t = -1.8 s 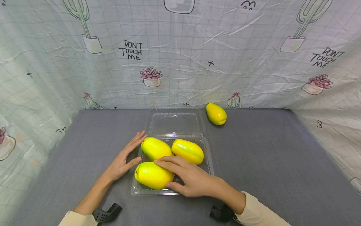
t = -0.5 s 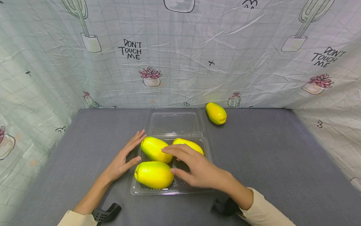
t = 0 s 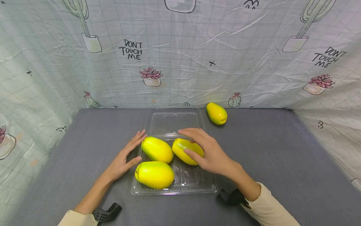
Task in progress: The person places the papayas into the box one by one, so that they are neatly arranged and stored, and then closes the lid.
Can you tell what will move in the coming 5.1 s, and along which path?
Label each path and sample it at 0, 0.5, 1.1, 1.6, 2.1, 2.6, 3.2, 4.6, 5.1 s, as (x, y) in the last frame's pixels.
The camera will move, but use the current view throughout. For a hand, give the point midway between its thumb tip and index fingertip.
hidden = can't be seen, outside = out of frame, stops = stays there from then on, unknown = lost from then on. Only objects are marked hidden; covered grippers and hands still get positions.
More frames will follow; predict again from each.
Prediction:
right hand: (181, 142) (194, 128) (205, 118) (211, 113) (217, 110) (219, 111) (219, 109) (220, 113) (220, 116)

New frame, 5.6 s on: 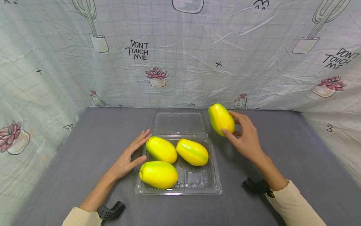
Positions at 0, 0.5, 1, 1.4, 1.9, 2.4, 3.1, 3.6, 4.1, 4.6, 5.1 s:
yellow-green papaya: (222, 120) (216, 131) (204, 147) (201, 155) (193, 168) (192, 172) stops
right hand: (225, 122) (221, 135) (210, 150) (207, 159) (198, 171) (196, 174) (196, 173) (196, 174) (197, 172) (208, 133) (211, 119)

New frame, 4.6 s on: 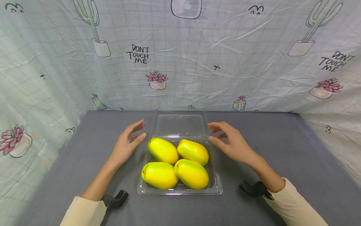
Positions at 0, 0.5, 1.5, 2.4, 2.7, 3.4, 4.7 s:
clear plastic box with hinged lid: (180, 156) (180, 156) (180, 154) (180, 147) (181, 145) (182, 146) (181, 150)
left hand: (142, 128) (142, 120) (151, 120) (147, 111) (146, 110) (142, 115) (139, 136)
right hand: (208, 134) (210, 120) (207, 122) (212, 114) (215, 112) (216, 117) (221, 134)

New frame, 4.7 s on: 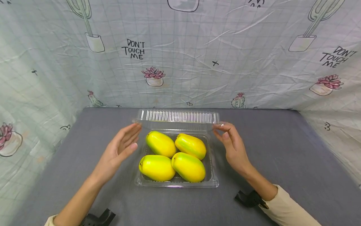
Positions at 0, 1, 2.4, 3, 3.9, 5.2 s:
clear plastic box with hinged lid: (178, 149) (177, 155) (177, 157) (178, 157) (178, 156) (178, 153)
left hand: (135, 135) (132, 156) (137, 166) (138, 166) stops
right hand: (219, 131) (220, 147) (213, 165) (212, 164) (211, 168) (212, 165)

